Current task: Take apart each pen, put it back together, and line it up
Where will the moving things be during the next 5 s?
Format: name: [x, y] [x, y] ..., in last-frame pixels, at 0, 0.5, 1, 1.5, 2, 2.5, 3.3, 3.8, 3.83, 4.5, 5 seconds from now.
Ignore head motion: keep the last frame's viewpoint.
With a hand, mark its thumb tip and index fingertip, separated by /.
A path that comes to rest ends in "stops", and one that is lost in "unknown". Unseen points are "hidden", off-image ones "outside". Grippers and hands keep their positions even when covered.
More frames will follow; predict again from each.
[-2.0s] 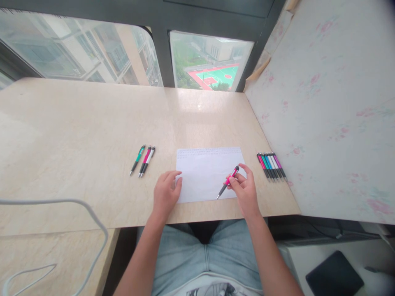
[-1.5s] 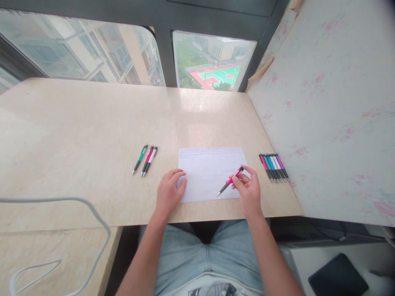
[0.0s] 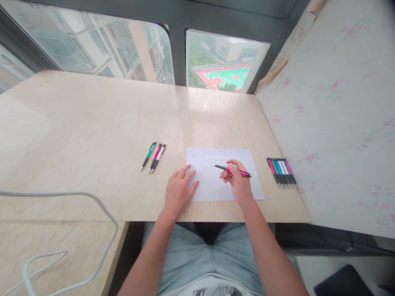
pink pen with black grip: [233, 170] [215, 159] [212, 159] [213, 159] [213, 159] [223, 161] [268, 190] [263, 187] [263, 188] [264, 176] [265, 175]
right hand: [229, 164]/[228, 165] [204, 152]/[205, 160] [203, 153]/[205, 161] [203, 154]/[205, 162] [204, 154]/[206, 162] [217, 154]/[209, 157] [260, 183]/[262, 172] [261, 184]/[272, 173] [261, 184]/[272, 173] [264, 179]/[265, 183] [268, 181]/[267, 182]

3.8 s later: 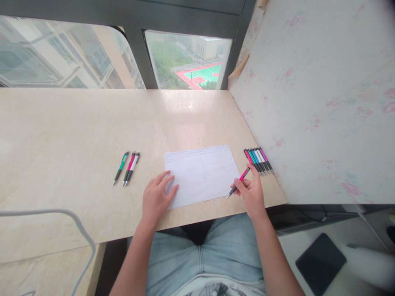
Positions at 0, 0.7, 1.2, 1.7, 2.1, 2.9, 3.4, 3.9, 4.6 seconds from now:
pink pen with black grip: [239, 181] [242, 169] [243, 168] [246, 158] [245, 157] [246, 158] [247, 163] stops
white pen with black clip: [133, 169] [133, 169] [133, 169] [133, 169] [133, 169] [133, 169] [133, 169] [135, 163] [144, 169]
left hand: [175, 185]/[174, 178] [175, 185]/[174, 178] [173, 184]/[174, 178] [173, 184]/[173, 178] [173, 184]/[172, 178] [173, 184]/[172, 178] [168, 185]/[169, 178] [138, 174]/[136, 165] [143, 172]/[144, 170]
right hand: [236, 178]/[247, 165] [242, 172]/[244, 175] [247, 173]/[246, 174] [249, 163]/[249, 165] [247, 163]/[249, 165] [249, 164]/[250, 164] [220, 178]/[218, 180] stops

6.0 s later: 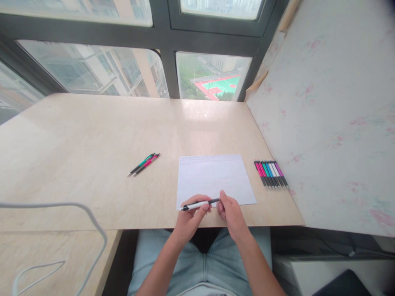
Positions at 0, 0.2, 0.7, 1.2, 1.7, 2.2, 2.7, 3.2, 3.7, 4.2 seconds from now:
white pen with black clip: [199, 205] [199, 205] [197, 202] [196, 199] [194, 209] [193, 204] [193, 207] [191, 206] [192, 214] [190, 219]
left hand: [208, 205]/[210, 201] [208, 205]/[212, 200] [205, 198]/[210, 200] [204, 195]/[208, 197] [206, 208]/[210, 205] [200, 199]/[200, 212] [202, 202]/[198, 218] [203, 203]/[205, 215] [208, 209]/[205, 217] [208, 212]/[201, 221]
right hand: [222, 191]/[223, 211] [221, 191]/[223, 211] [220, 194]/[223, 212] [217, 194]/[221, 209] [216, 190]/[221, 210] [215, 195]/[217, 210] [212, 195]/[219, 214] [219, 191]/[215, 210] [214, 197]/[218, 215] [211, 198]/[217, 219]

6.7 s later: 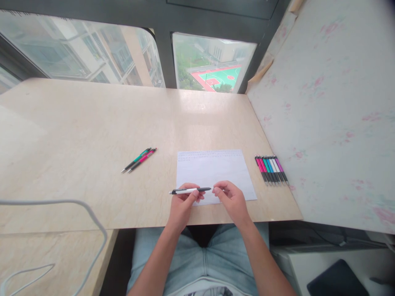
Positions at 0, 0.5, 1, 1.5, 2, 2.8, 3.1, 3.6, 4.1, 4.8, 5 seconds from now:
small silver pen tip cone: [214, 188] [222, 179] [221, 165] [203, 164] stops
black rubber pen grip: [204, 189] [199, 186] [199, 186] [198, 186] [205, 189] [216, 169] [208, 164] [204, 168] stops
left hand: [198, 191]/[198, 189] [193, 188]/[194, 186] [193, 188]/[195, 186] [194, 189]/[194, 186] [199, 193]/[199, 189] [192, 187]/[192, 186] [192, 188]/[193, 186] [192, 188]/[192, 186] [195, 191]/[197, 191] [189, 189]/[194, 190] [189, 188]/[192, 188]
right hand: [215, 189]/[214, 190] [223, 182]/[220, 181] [222, 168]/[220, 168] [205, 166]/[202, 166] [204, 187]/[204, 191] [217, 172]/[214, 169] [210, 166]/[205, 163] [214, 171]/[207, 166] [206, 186]/[211, 200] [204, 187]/[204, 202] [204, 189]/[204, 194]

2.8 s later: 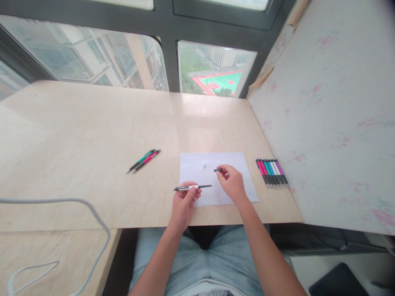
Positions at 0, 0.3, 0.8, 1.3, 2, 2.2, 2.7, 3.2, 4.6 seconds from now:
black rubber pen grip: [219, 170] [211, 165] [207, 169] stops
right hand: [219, 173]/[217, 171] [213, 168]/[208, 165] [216, 173]/[209, 167] [209, 187]/[214, 201] [208, 187]/[207, 203] [207, 190]/[207, 194] [211, 189]/[212, 187] [214, 189]/[213, 187] [216, 188]/[213, 188]

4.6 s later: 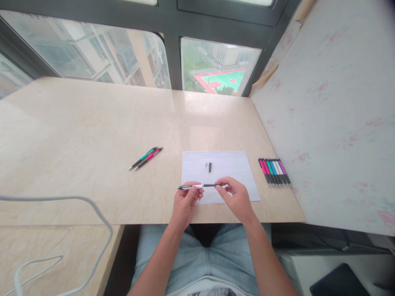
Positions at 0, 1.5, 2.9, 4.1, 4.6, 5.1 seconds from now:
black plastic pen tube: [210, 185] [214, 166] stops
thin pen ink refill: hidden [207, 183] [207, 182] [211, 186] [228, 173] [222, 167]
right hand: [218, 187]/[216, 186] [221, 168]/[219, 177] [229, 176]/[228, 179] [217, 186]/[214, 189] [236, 179]/[233, 180] [222, 177]/[218, 179]

